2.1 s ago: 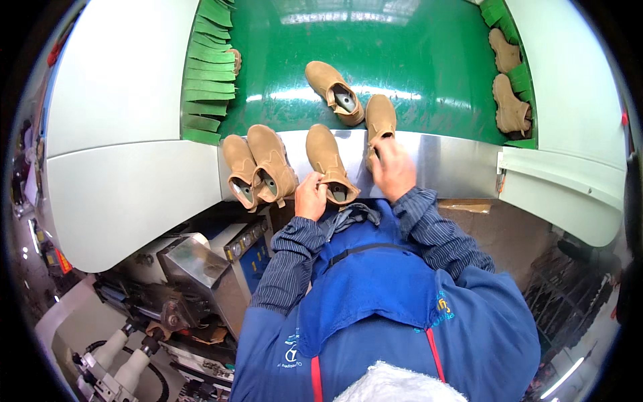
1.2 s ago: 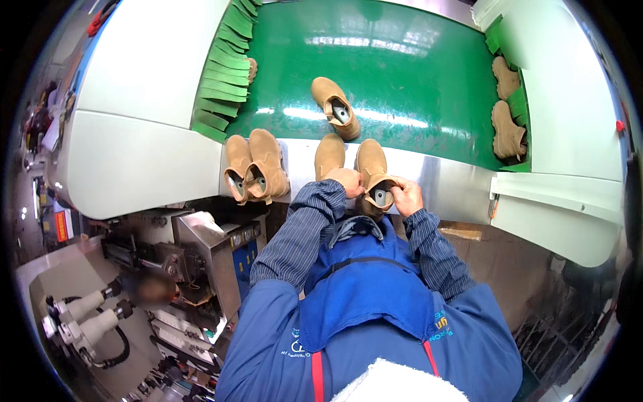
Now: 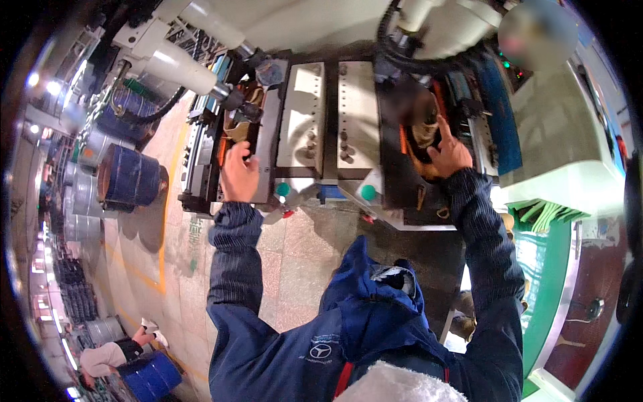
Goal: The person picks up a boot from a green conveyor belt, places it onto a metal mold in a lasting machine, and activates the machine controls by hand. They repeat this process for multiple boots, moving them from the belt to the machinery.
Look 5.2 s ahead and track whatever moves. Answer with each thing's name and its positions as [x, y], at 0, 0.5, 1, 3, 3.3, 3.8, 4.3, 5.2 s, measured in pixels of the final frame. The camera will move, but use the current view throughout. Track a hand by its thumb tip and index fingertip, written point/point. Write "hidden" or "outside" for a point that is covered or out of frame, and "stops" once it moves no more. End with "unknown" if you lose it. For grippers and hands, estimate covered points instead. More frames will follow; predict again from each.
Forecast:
tan suede boot: [467, 283] [467, 283] [467, 283] [467, 282] [368, 250] [218, 144] [241, 124] [231, 123]
tan suede boot: hidden hidden [477, 326] [480, 315] [467, 319] [494, 288] [427, 120] [406, 117]
tan suede boot: [424, 123] [469, 158] [507, 346] [478, 366] stops
left hand: [257, 158]/[249, 144] [217, 118]/[215, 114] [199, 123]/[189, 129] [472, 284]/[467, 279] [322, 263]/[320, 255] [190, 147]/[192, 147] [241, 138]/[231, 137] [308, 165]/[303, 149]
right hand: [435, 150]/[442, 122] [504, 146]/[503, 142] [512, 358]/[506, 359] [447, 315]/[453, 317] [465, 320]/[466, 322] [521, 314]/[533, 289] [441, 108]/[447, 102] [342, 157]/[346, 141]

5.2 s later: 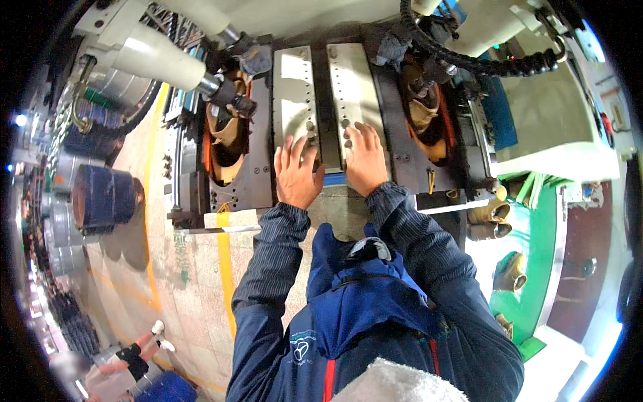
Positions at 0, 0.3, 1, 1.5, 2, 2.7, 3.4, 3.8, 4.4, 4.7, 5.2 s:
tan suede boot: [422, 104] [422, 93] [440, 100] stops
tan suede boot: [511, 272] [511, 272] [511, 272] [511, 272] [511, 272] [492, 300] [490, 300] [490, 300] [490, 300] [492, 300] [484, 293]
tan suede boot: [541, 213] [541, 213] [541, 213] [541, 213] [541, 213] [541, 213] [532, 233] [502, 276] [491, 272] [490, 277] [490, 277]
left hand: [319, 161]/[312, 144] [244, 144]/[227, 139] [237, 189]/[235, 200] [393, 258]/[394, 252] [486, 231]/[487, 228] [510, 188]/[518, 176] [519, 233]/[520, 229] [480, 273]/[485, 271] [490, 269]/[491, 265] [474, 276]/[479, 272] [404, 251]/[402, 245]
right hand: [354, 148]/[358, 130] [411, 115]/[439, 108] [536, 196]/[540, 189] [464, 252]/[471, 250] [501, 252]/[507, 251] [477, 309]/[478, 309] [482, 272]/[485, 269] [474, 274]/[474, 274] [463, 272]/[459, 273] [476, 290]/[481, 289] [489, 288]/[491, 288]

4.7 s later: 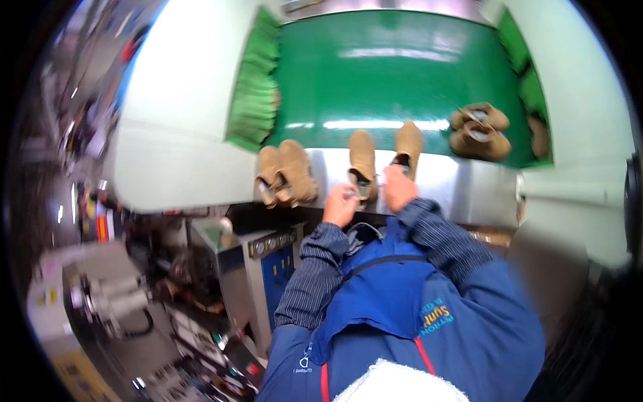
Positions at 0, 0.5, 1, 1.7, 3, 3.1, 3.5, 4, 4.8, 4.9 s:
tan suede boot: [210, 378] [210, 378] [210, 378] [209, 366] hidden hidden [229, 281] [474, 60] [473, 78] [473, 78]
tan suede boot: [175, 284] [175, 284] [175, 284] [188, 265] [308, 136] [376, 84] [492, 95] [492, 91] [487, 95] [487, 95]
tan suede boot: [407, 151] [394, 165] hidden hidden [390, 157] stops
left hand: [355, 198]/[353, 186] [305, 291]/[303, 288] [237, 383]/[235, 384] [223, 371]/[221, 378] [198, 352]/[200, 355] [194, 351]/[196, 354] [189, 277]/[188, 289] [455, 75]/[452, 71] [276, 208]/[263, 204] [274, 201]/[267, 202]
right hand: [383, 186]/[385, 174] [386, 159]/[387, 154] [207, 287]/[203, 279] [201, 263]/[194, 255] [317, 84]/[338, 84] [386, 60]/[401, 60] [470, 98]/[472, 101] [470, 103]/[469, 103] [458, 104]/[466, 92] [426, 121]/[425, 108]

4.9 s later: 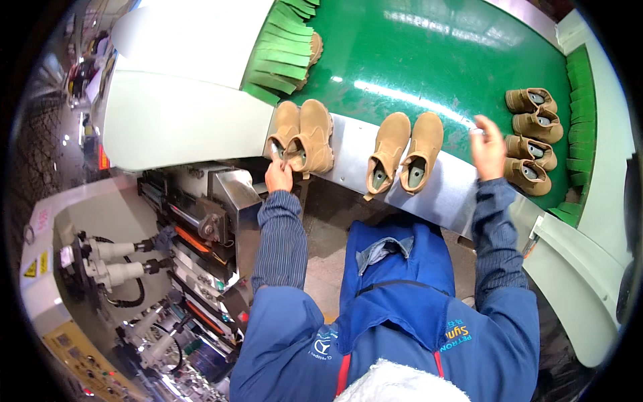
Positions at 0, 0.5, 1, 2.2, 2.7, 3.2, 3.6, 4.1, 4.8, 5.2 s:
tan suede boot: [283, 131] [263, 286] [219, 346] [201, 307] [200, 308] [192, 318] [192, 318] [205, 311] [191, 326] hidden
tan suede boot: [313, 137] [316, 141] [332, 127] [193, 213] [199, 215] [177, 242] [179, 233] [177, 245] [175, 237] [175, 237]
left hand: [290, 164]/[282, 163] [242, 316]/[246, 321] [217, 365]/[221, 364] [214, 314]/[209, 319] [204, 313]/[200, 313] [207, 316]/[203, 315] [209, 312]/[202, 314] [215, 318]/[218, 324] [265, 300]/[264, 299] [302, 277]/[304, 277]
right hand: [474, 133]/[478, 118] [326, 166]/[319, 152] [331, 136]/[337, 123] [198, 217]/[193, 207] [186, 209]/[185, 207] [195, 258]/[184, 255] [198, 235]/[185, 220] [191, 243]/[176, 227] [286, 198]/[286, 186] [387, 223]/[391, 213]

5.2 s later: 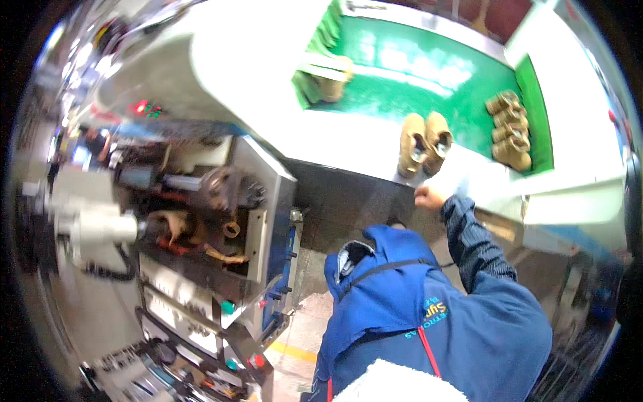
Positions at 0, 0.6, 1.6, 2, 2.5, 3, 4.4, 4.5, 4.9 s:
tan suede boot: [437, 143] [441, 130] [446, 140] stops
tan suede boot: [335, 80] [335, 80] [346, 88] [386, 120] [391, 124] [391, 129] [395, 142] [394, 143] [392, 129]
tan suede boot: hidden hidden hidden hidden hidden [335, 62] [335, 62] [335, 62] [328, 75]
left hand: [317, 302]/[317, 303] [335, 220]/[333, 219] [351, 95]/[344, 96] [382, 152]/[381, 150] [380, 142]/[384, 134] [391, 147]/[389, 143] [385, 153]/[383, 150] [383, 153]/[381, 150] [320, 100]/[308, 98]
right hand: [418, 202]/[418, 194] [424, 148]/[427, 148] [409, 139]/[407, 135] [391, 139]/[386, 129] [395, 138]/[399, 132] [391, 136]/[392, 136] [401, 145]/[401, 145] [400, 145]/[401, 146] [384, 137]/[383, 136]

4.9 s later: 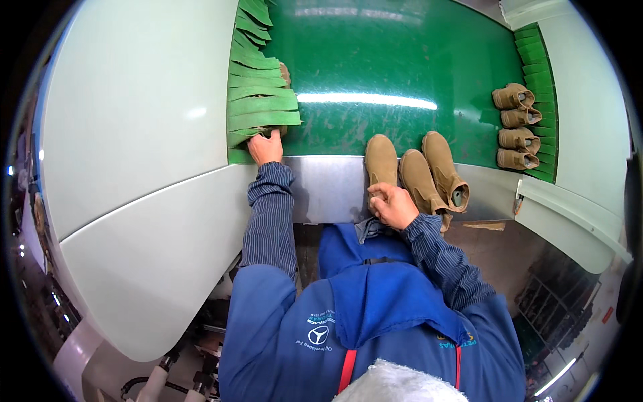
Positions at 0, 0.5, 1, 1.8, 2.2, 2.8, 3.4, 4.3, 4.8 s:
tan suede boot: hidden hidden hidden hidden outside [257, 400] [310, 379] [528, 164] [512, 148]
tan suede boot: hidden hidden hidden [213, 340] [213, 340] [225, 345] [375, 392] [526, 152] [526, 152]
tan suede boot: [381, 171] [381, 164] [381, 164] [368, 188] [377, 186] stops
tan suede boot: [278, 100] [291, 143] [303, 168] [316, 195] [328, 184] stops
left hand: [277, 132]/[261, 131] [287, 155]/[279, 158] [325, 203]/[312, 193] [342, 229]/[337, 224] [312, 343]/[307, 340] [271, 387]/[265, 389] [275, 383]/[273, 381] [485, 178]/[474, 176] [471, 211]/[478, 200]
right hand: [375, 201]/[372, 193] [343, 168]/[341, 152] [328, 192]/[326, 183] [353, 177]/[349, 163] [301, 287]/[287, 280] [221, 336]/[211, 323] [428, 359]/[433, 339] [487, 195]/[487, 185] [466, 224]/[467, 214]

